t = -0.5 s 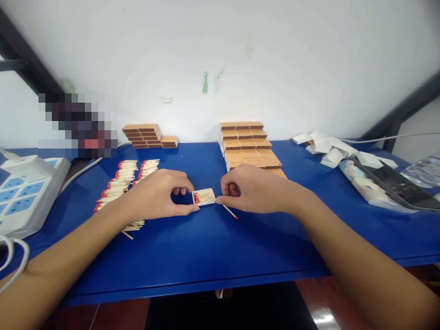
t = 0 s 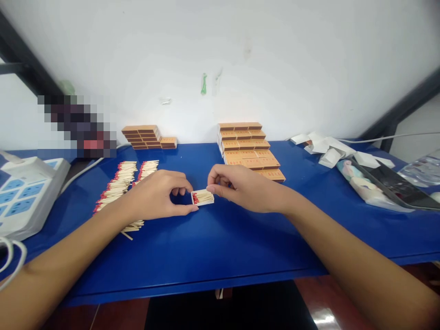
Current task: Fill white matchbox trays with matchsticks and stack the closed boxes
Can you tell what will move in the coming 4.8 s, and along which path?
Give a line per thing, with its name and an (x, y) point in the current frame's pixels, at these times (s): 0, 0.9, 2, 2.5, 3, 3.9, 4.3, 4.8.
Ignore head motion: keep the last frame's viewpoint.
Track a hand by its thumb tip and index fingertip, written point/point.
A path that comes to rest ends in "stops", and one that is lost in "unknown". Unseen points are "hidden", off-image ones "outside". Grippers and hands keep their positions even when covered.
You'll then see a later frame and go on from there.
white matchbox tray: (203, 197) (201, 197) (179, 167) (180, 169) (183, 173) (200, 194) stops
small bunch of matchsticks: hidden hidden hidden (132, 231) (152, 234) (200, 191) stops
left hand: (197, 207)/(191, 199) (196, 206)/(189, 198) (174, 176)/(169, 170) (174, 178)/(170, 172) (178, 181)/(173, 175) (193, 201)/(190, 194) stops
right hand: (211, 189)/(215, 193) (209, 189)/(209, 192) (108, 238)/(129, 227) (142, 236)/(139, 234) (175, 232)/(166, 227) (205, 187)/(206, 189) (208, 188)/(209, 191) (203, 189)/(206, 192)

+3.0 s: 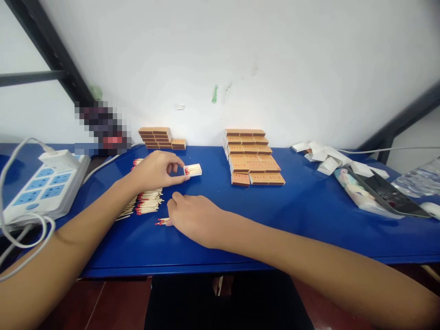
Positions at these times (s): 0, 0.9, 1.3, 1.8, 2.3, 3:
white matchbox tray: (193, 171) (208, 190) stops
small bunch of matchsticks: (164, 222) (207, 188) stops
left hand: (188, 178)/(183, 172) (202, 196)/(198, 189) stops
right hand: (184, 222)/(176, 217) (212, 184)/(213, 187) (215, 185)/(216, 188) (210, 186)/(213, 189) (211, 187)/(215, 191) (214, 184)/(218, 186)

